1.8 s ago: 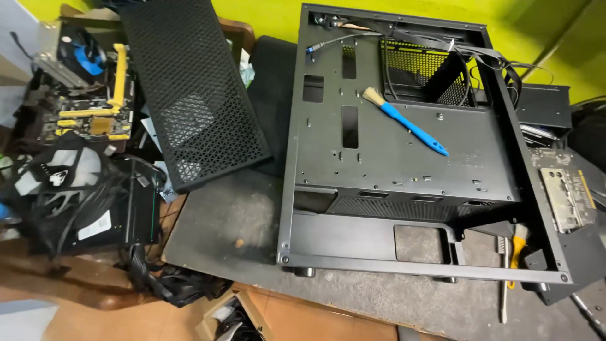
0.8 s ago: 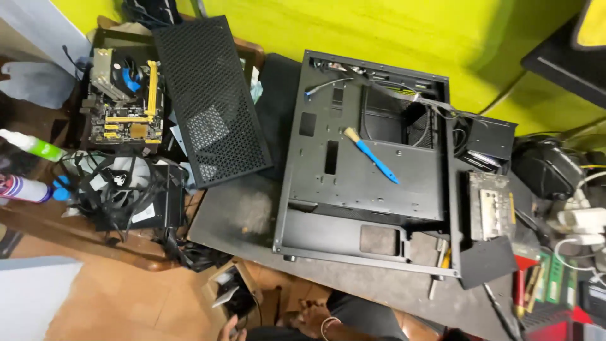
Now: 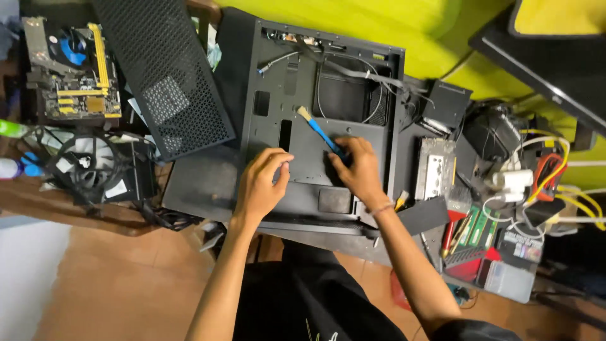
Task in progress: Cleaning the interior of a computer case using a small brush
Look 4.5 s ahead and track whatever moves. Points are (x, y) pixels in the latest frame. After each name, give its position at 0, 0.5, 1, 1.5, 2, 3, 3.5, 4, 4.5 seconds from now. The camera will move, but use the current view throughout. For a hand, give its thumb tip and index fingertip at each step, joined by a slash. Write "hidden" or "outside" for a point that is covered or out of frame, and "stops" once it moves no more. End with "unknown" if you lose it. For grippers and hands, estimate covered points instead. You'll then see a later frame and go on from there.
small blue-handled brush: (324, 135) (317, 144) (272, 150) (320, 120) (248, 136) (303, 59) (278, 46) (284, 44) (281, 58)
bundle of black cables: (367, 76) (367, 76) (369, 80) (353, 75) (278, 108) (313, 120) stops
left hand: (284, 163)/(292, 160) (324, 127)/(327, 125) (274, 123)/(287, 132) (338, 84)/(342, 90) (273, 117)/(271, 110) (253, 81)/(241, 68) (251, 85)/(250, 80) (248, 84)/(250, 79) (244, 88)/(248, 81)
right hand: (330, 156)/(336, 143) (330, 155)/(325, 150) (402, 98)/(407, 86) (389, 117)/(384, 100) (343, 143)/(329, 136) (307, 53)/(305, 51) (281, 41)/(281, 40) (287, 45)/(286, 37) (284, 56)/(278, 51)

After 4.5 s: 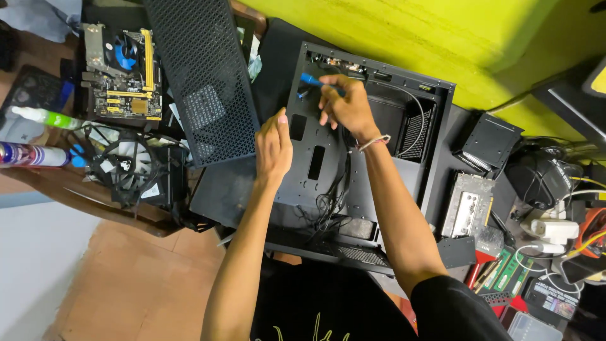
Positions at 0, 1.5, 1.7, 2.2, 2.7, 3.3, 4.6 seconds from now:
small blue-handled brush: (321, 84) (312, 170) (291, 209) (282, 221) (286, 221) (299, 235) (374, 246)
left hand: (281, 117)/(286, 108) (226, 175)/(255, 156) (225, 177)/(255, 157) (214, 189)/(251, 172) (234, 208)/(261, 182) (250, 206)/(276, 186) (340, 231)/(349, 230)
right hand: (326, 89)/(320, 82) (322, 166)/(314, 166) (291, 200)/(288, 203) (282, 215)/(279, 218) (282, 215)/(283, 219) (296, 232)/(295, 236) (364, 240)/(373, 248)

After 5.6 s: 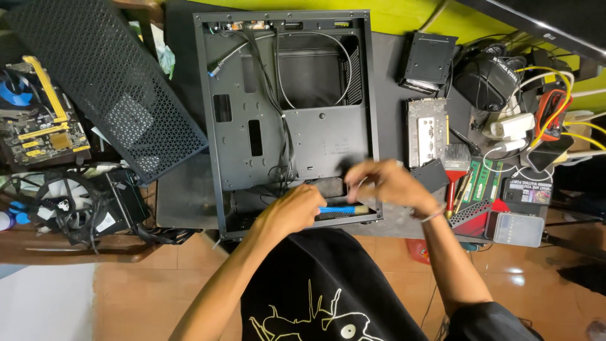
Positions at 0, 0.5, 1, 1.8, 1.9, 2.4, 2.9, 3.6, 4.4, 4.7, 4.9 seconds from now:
small blue-handled brush: (331, 209) (350, 206) (352, 163) (346, 120) (348, 94) (348, 52) (351, 30) (322, 7) outside outside outside
left hand: (314, 217)/(318, 213) (339, 209)/(338, 211) (353, 174)/(353, 168) (344, 125)/(340, 128) (344, 102)/(340, 108) (345, 58)/(341, 66) (355, 34)/(348, 45) (268, 89)/(268, 77) (306, 35)/(313, 26) (282, 37)/(283, 23) (272, 49)/(269, 26)
right hand: (351, 200)/(346, 185) (381, 143)/(376, 139) (385, 119)/(380, 106) (391, 88)/(378, 86) (390, 79)/(378, 77) (388, 27)/(377, 25) (356, 47)/(344, 35) outside/(315, 9) outside outside outside

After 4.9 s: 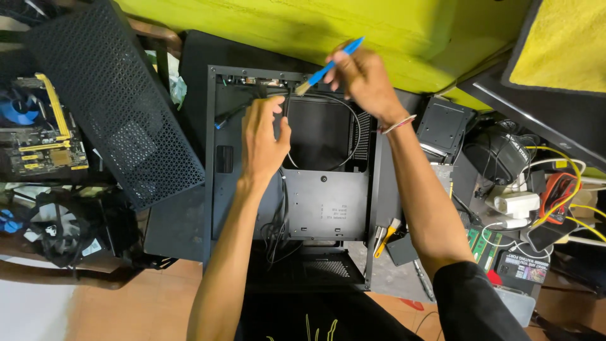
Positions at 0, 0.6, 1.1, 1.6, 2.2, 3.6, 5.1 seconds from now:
small blue-handled brush: (329, 66) (375, 81) (387, 95) (365, 191) (285, 194) (270, 182) (261, 235)
bundle of black cables: (283, 178) (283, 178) (283, 178) (283, 178) (258, 183) (238, 179) (239, 181)
left hand: (282, 122)/(282, 103) (307, 136)/(309, 118) (305, 144)/(302, 126) (295, 199)/(270, 162) (259, 199)/(245, 169) (226, 221)/(220, 198) (210, 250)/(210, 225)
right hand: (336, 54)/(328, 68) (377, 66)/(379, 85) (382, 89)/(388, 101) (361, 189)/(357, 187) (288, 198)/(284, 195) (280, 181)/(270, 174) (275, 237)/(268, 229)

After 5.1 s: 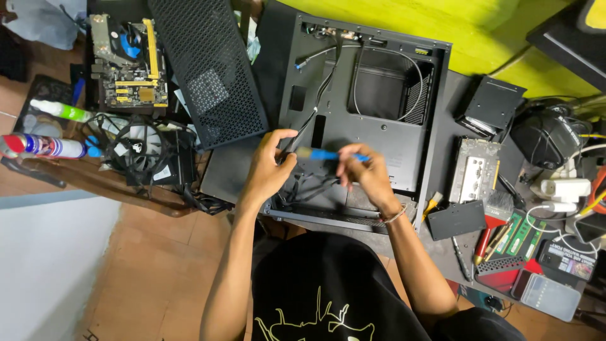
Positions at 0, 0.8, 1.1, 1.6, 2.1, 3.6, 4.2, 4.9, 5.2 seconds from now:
small blue-handled brush: (332, 155) (376, 155) (405, 131) (443, 135) (433, 152) (328, 146) (277, 90) (429, 65) (457, 81)
black computer case: (358, 128) (358, 128) (358, 128) (358, 128) (358, 128) (353, 127) (351, 129) (339, 94) (356, 96)
bundle of black cables: (314, 111) (333, 115) (333, 115) (333, 115) (333, 115) (333, 115) (333, 115) hidden hidden
left hand: (292, 156)/(295, 132) (363, 155)/(366, 144) (355, 146)/(359, 125) (369, 149)/(373, 117) (372, 152)/(378, 126) (285, 161)/(270, 135) (279, 162)/(272, 135) (270, 112)/(278, 103) (289, 107)/(296, 95)
right hand: (346, 158)/(339, 151) (383, 155)/(378, 150) (413, 141)/(410, 134) (446, 137)/(444, 136) (431, 144)/(427, 150) (309, 171)/(324, 176) (271, 126)/(282, 117) (378, 111)/(402, 109) (400, 120)/(430, 118)

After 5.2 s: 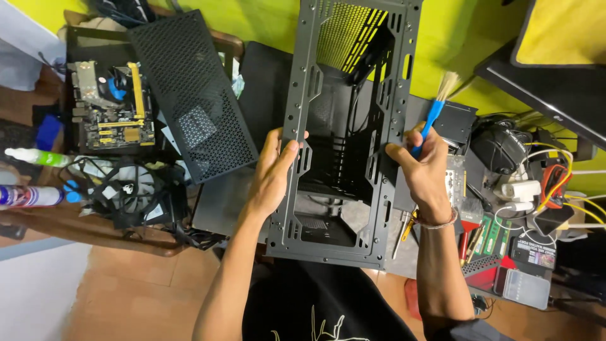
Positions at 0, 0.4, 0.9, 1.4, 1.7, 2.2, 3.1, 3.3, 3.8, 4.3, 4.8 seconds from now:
small blue-handled brush: (434, 114) (441, 113) (407, 128) (391, 164) (397, 209) (396, 231) (459, 167) (459, 155) (457, 140) (451, 91) (457, 61)
black computer case: (346, 128) (367, 126) (367, 126) (365, 131) stops
left hand: (295, 143)/(298, 132) (324, 134)/(334, 129) (327, 138)/(335, 137) (326, 154)/(315, 131) (341, 161)/(336, 137) (368, 172)/(371, 144) (420, 153)/(422, 128) (418, 142)/(417, 122) (420, 110)/(415, 96) (416, 69)/(406, 65) (415, 38)/(407, 30)
right hand: (390, 147)/(415, 144) (429, 132)/(426, 139) (410, 143)/(413, 123) (409, 167)/(401, 161) (415, 202)/(399, 207) (410, 233)/(396, 238) (485, 167)/(468, 168) (487, 157)/(468, 156) (482, 128)/(467, 136) (476, 75)/(463, 84) (483, 48)/(469, 58)

